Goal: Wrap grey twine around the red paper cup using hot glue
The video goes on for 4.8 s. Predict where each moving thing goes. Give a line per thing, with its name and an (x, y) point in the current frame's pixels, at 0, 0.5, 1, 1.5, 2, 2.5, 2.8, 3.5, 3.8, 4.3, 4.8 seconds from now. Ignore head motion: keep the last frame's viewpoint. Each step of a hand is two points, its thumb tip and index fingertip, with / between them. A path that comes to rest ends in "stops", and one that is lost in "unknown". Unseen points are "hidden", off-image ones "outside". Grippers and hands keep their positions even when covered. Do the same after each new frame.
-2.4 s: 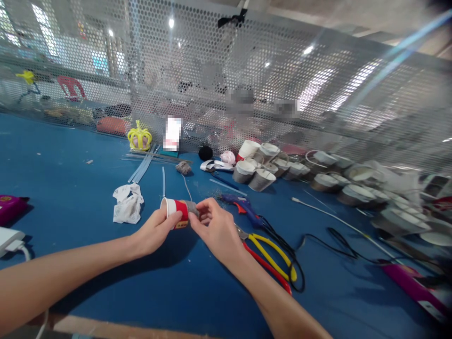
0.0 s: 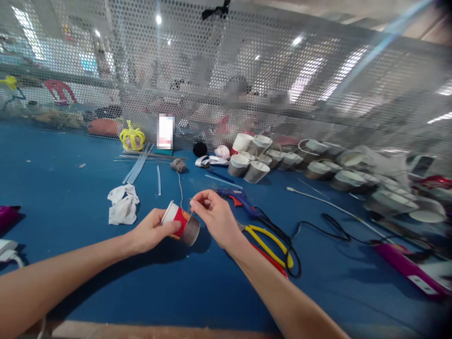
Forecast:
red paper cup: (181, 223) (181, 223) (181, 223) (182, 224) (181, 223) (184, 212) (182, 215) (181, 225) (182, 224) (180, 219) (179, 217)
blue hot glue gun: (238, 197) (238, 197) (238, 197) (238, 197) (238, 197) (238, 197) (238, 197) (238, 197) (238, 197) (235, 195) (238, 176)
left hand: (182, 224)/(183, 230) (186, 231)/(181, 231) (185, 233)/(181, 233) (184, 233)/(182, 232) (180, 220)/(180, 230) (187, 214)/(188, 221) (187, 218)/(190, 216) (190, 214)/(188, 224) (187, 214)/(185, 223) (182, 212)/(180, 222) (180, 211)/(179, 221)
right hand: (192, 201)/(195, 203) (192, 204)/(190, 204) (190, 206)/(188, 206) (191, 205)/(189, 205) (189, 204)/(187, 204) (193, 208)/(188, 202) (193, 208)/(187, 202) (190, 207)/(175, 206) (213, 188)/(199, 187) (236, 200)/(237, 196) (245, 191)/(246, 182)

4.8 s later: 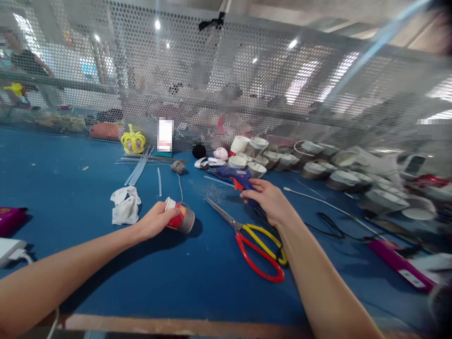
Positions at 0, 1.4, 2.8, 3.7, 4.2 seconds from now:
blue hot glue gun: (236, 177) (223, 191) (213, 218) (216, 213) (218, 211)
right hand: (243, 191)/(243, 183) (214, 208)/(211, 207) (214, 226)/(221, 235) (214, 222)/(218, 228) (214, 223)/(229, 236)

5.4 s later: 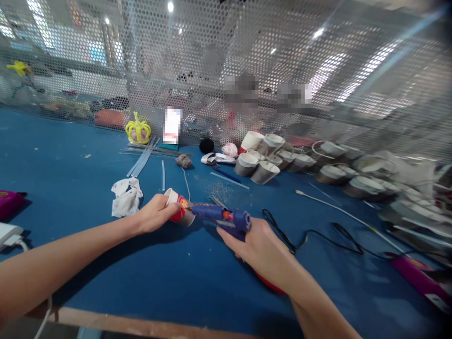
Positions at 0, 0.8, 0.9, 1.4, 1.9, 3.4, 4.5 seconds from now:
red paper cup: (179, 208) (179, 207) (179, 207) (179, 207) (181, 209) (180, 207) (186, 214)
blue hot glue gun: (224, 218) (222, 221) (222, 223) (224, 218) (228, 210) (228, 212) (228, 187)
left hand: (178, 205)/(183, 217) (181, 204)/(188, 214) (181, 204)/(189, 213) (180, 205)/(184, 217) (178, 209)/(170, 218) (179, 202)/(179, 213) (183, 216)/(176, 228)
right hand: (221, 229)/(229, 238) (222, 231)/(231, 242) (222, 231)/(231, 242) (222, 229)/(231, 240) (221, 222)/(240, 243) (221, 224)/(226, 235) (212, 190)/(211, 208)

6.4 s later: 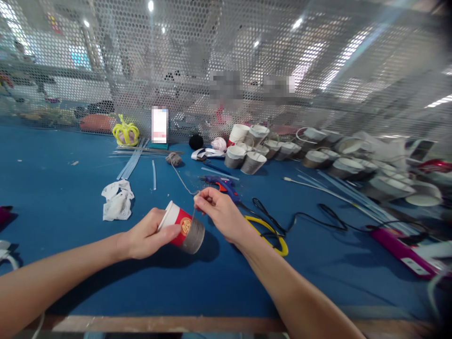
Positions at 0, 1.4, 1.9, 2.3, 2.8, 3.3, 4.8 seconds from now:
red paper cup: (183, 228) (181, 227) (180, 227) (179, 227) (178, 218) (175, 206) (174, 210)
grey twine strand: (190, 191) (183, 188) (184, 188) (182, 187) (179, 186) (177, 180) (177, 181)
left hand: (180, 226)/(163, 241) (177, 229)/(164, 242) (175, 228)/(161, 241) (177, 221)/(165, 237) (173, 227)/(171, 236) (173, 195)/(177, 208) (175, 199)/(173, 214)
right hand: (194, 198)/(197, 203) (186, 205)/(189, 210) (185, 204)/(189, 209) (185, 203)/(189, 209) (194, 191)/(183, 205) (188, 203)/(186, 195) (228, 193)/(227, 190)

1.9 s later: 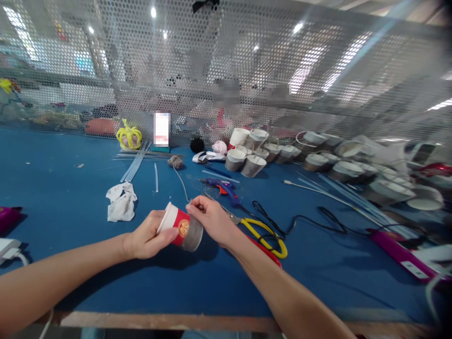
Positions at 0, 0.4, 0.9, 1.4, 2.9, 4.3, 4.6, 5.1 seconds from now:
red paper cup: (182, 228) (181, 227) (180, 220) (176, 207) (175, 211) (172, 207) stops
blue hot glue gun: (225, 188) (225, 188) (225, 188) (225, 188) (223, 186) (209, 205) (210, 207) (209, 210)
grey twine strand: (185, 190) (184, 189) (180, 188) (179, 183) stops
left hand: (177, 228)/(164, 241) (178, 222)/(167, 237) (175, 228)/(173, 236) (175, 197)/(179, 210) (177, 200)/(175, 215) (173, 196)/(173, 211) stops
right hand: (187, 206)/(190, 211) (186, 205)/(190, 211) (195, 193)/(185, 207) (189, 204)/(187, 197) (229, 195)/(227, 193) (205, 214)/(212, 225) (205, 218)/(214, 227) (207, 221)/(220, 232)

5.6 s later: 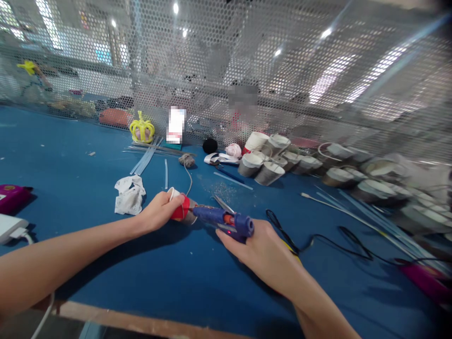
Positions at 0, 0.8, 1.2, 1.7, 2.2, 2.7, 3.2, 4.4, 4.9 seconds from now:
blue hot glue gun: (226, 220) (223, 224) (223, 224) (223, 224) (223, 225) (223, 223) (222, 224) (225, 210) (228, 214)
right hand: (222, 231)/(239, 244) (222, 232)/(232, 245) (222, 232)/(230, 244) (222, 231)/(231, 245) (224, 232)/(232, 245) (223, 231)/(231, 243) (223, 233)/(234, 244) (222, 220)/(237, 236) (223, 224)/(241, 237)

